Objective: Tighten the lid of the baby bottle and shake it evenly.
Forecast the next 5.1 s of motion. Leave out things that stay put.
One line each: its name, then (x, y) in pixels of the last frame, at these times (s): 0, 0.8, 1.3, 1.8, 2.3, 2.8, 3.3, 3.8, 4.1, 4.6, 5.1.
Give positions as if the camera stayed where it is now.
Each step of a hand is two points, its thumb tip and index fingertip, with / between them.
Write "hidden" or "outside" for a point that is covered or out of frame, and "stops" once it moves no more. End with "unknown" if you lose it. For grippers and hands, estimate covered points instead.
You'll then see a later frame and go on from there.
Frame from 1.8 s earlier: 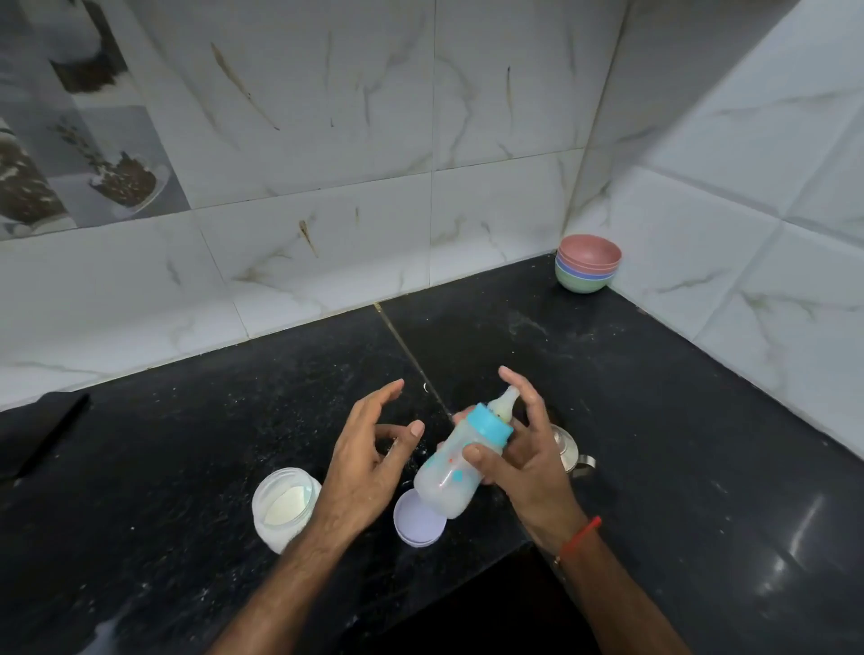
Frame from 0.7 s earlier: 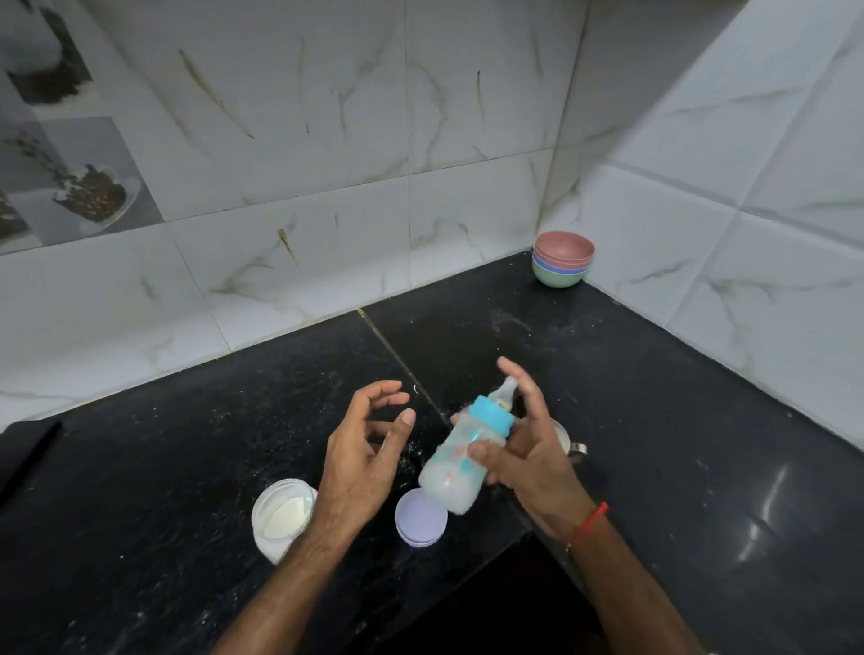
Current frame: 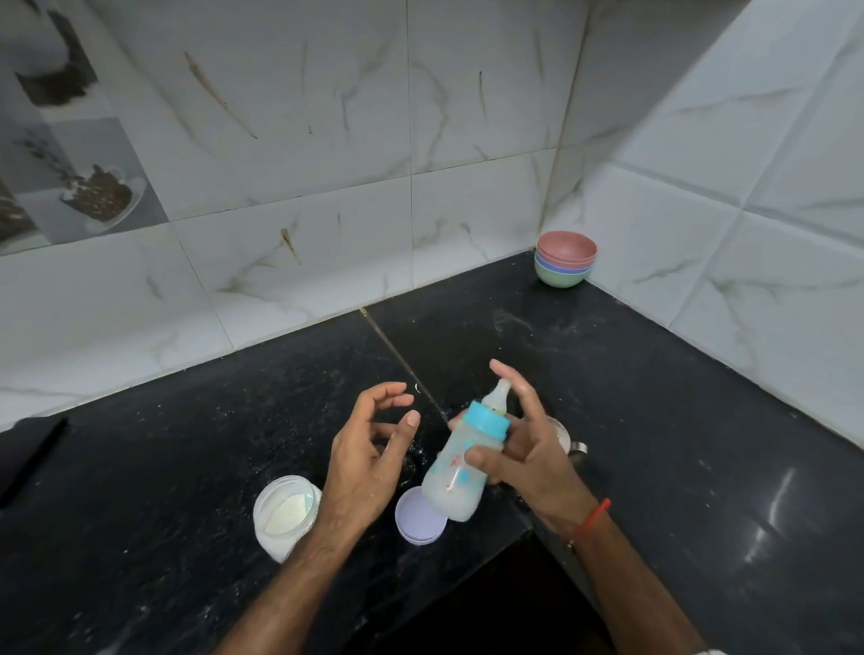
baby bottle with blue collar: (467, 456) (539, 394) (490, 431) (537, 399) (497, 422) (514, 399) (503, 413) (471, 446) (489, 427) (526, 395) (516, 404)
right hand: (468, 452)/(493, 365) (563, 382)/(573, 356) (513, 397)/(530, 358) (559, 394)/(565, 369) (518, 394)/(538, 350) (535, 381)/(555, 344) (513, 398)/(540, 354) (478, 431)/(500, 362) (499, 401)/(527, 347) (547, 376)/(560, 346) (537, 382)/(549, 344)

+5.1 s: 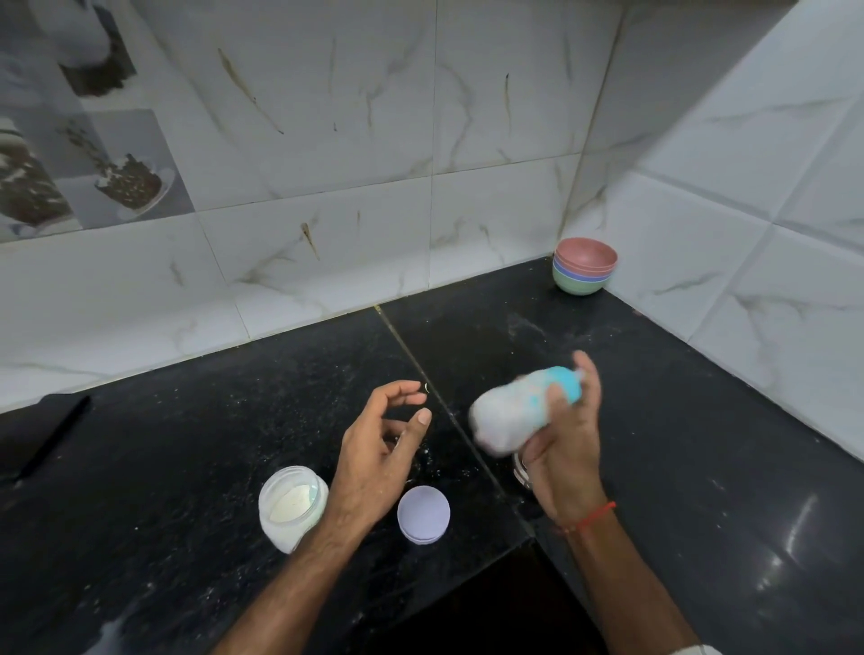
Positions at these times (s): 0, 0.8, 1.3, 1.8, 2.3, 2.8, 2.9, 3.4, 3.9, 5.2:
baby bottle with blue collar: (524, 409) (482, 446) (514, 419) (543, 404) (470, 468) (558, 396) (521, 418) (478, 455) (560, 392) (486, 447)
right hand: (546, 387)/(560, 351) (482, 434)/(513, 358) (531, 395)/(558, 353) (557, 390)/(586, 362) (474, 451)/(504, 382) (576, 389)/(595, 366) (537, 394)/(567, 359) (477, 448)/(509, 372) (591, 374)/(596, 360) (491, 425)/(522, 363)

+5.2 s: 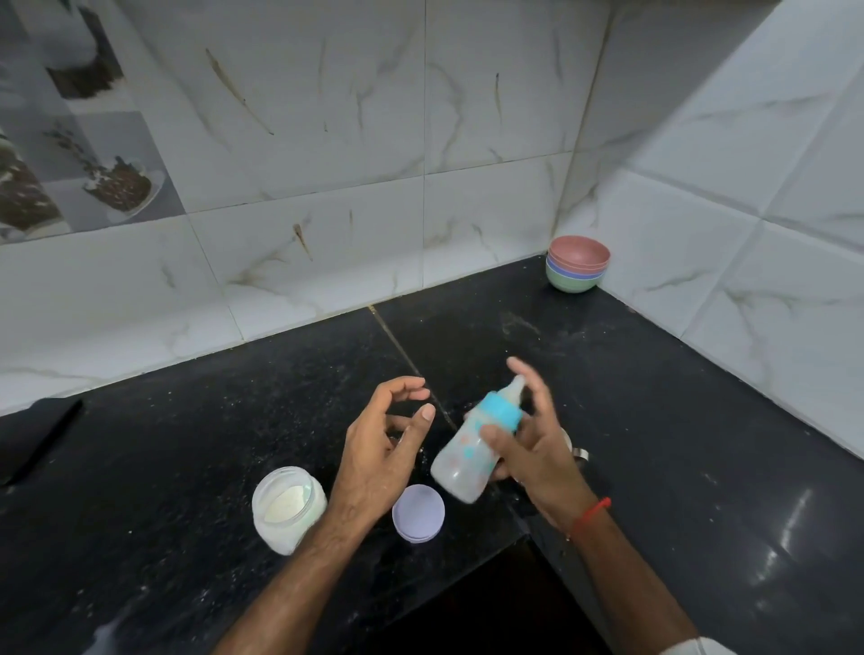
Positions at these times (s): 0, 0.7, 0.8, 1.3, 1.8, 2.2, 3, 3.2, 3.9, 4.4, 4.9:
baby bottle with blue collar: (478, 444) (493, 431) (468, 462) (519, 407) (552, 394) (528, 403) (479, 447) (546, 399) (528, 406) (545, 393) (472, 446)
right hand: (483, 423)/(513, 360) (500, 409)/(536, 356) (465, 453)/(489, 377) (541, 381)/(564, 359) (579, 387)/(585, 371) (551, 382)/(574, 360) (482, 426)/(514, 372) (584, 388)/(572, 376) (555, 389)/(562, 370) (571, 382)/(586, 370) (491, 417)/(516, 371)

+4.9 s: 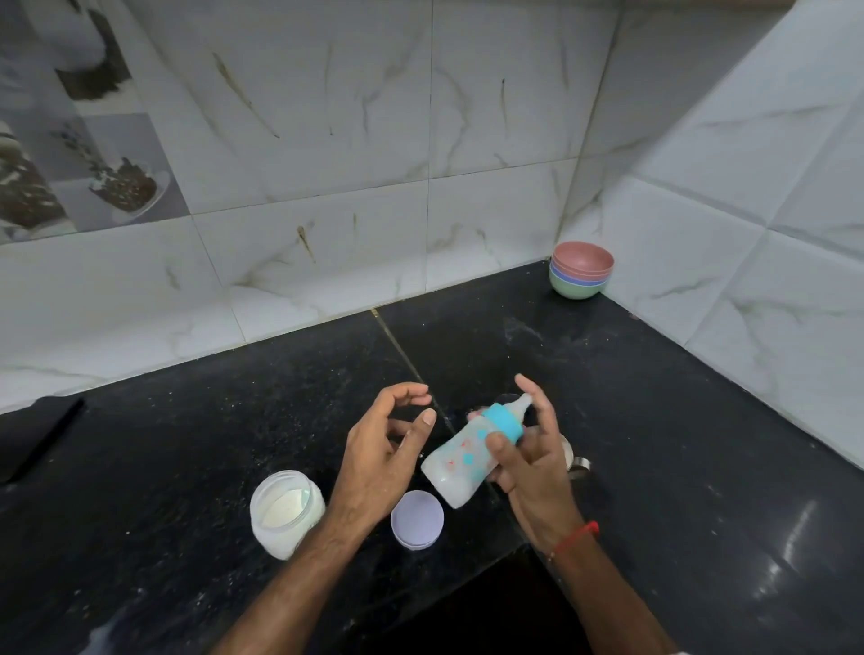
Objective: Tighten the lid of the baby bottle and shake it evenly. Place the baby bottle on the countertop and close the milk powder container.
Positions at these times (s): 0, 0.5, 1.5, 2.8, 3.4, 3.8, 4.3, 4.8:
baby bottle with blue collar: (473, 454) (546, 404) (470, 463) (446, 401) stops
clear milk powder jar: (286, 513) (286, 513) (286, 513) (286, 513) (286, 513) (288, 509) (346, 490) (387, 489)
lavender jar lid: (417, 520) (417, 520) (417, 520) (417, 520) (417, 520) (413, 514) (407, 471) (417, 464)
left hand: (428, 415)/(427, 391) (425, 415)/(423, 394) (427, 416)/(426, 393) (346, 428)/(344, 412) (301, 508)/(239, 454) (326, 537)/(274, 473) (372, 533)/(338, 450) (414, 533)/(382, 443)
right hand: (492, 425)/(518, 379) (584, 394)/(576, 380) (478, 447)/(507, 385) (436, 402)/(447, 375) (390, 499)/(404, 446) (403, 538)/(404, 478) (401, 463)/(430, 463) (426, 428)/(426, 421)

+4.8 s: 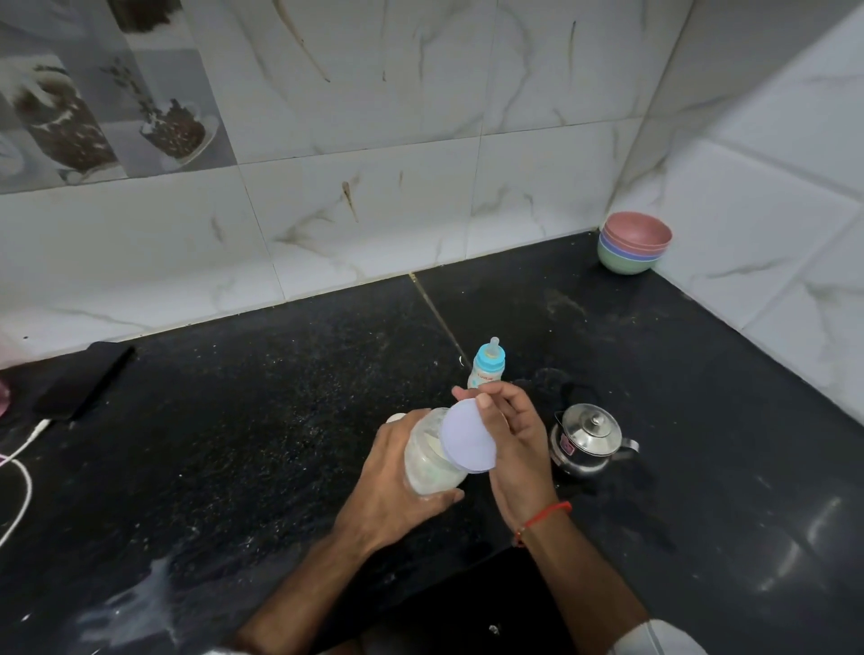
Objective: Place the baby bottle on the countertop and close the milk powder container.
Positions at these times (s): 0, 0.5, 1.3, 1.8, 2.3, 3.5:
clear milk powder jar: (435, 456) (451, 465) (468, 465) (460, 479) (461, 475) (472, 425)
lavender jar lid: (471, 435) (467, 445) (501, 448) (490, 460) (488, 446) (477, 404)
left hand: (459, 501)/(430, 411) (478, 511)/(454, 408) (484, 513)/(470, 419) (480, 526)/(468, 426) (486, 515)/(470, 425) (494, 456)/(458, 387)
right hand: (479, 399)/(479, 392) (471, 408)/(458, 400) (492, 424)/(504, 413) (478, 470)/(477, 409) (470, 446)/(479, 417) (496, 432)/(508, 408)

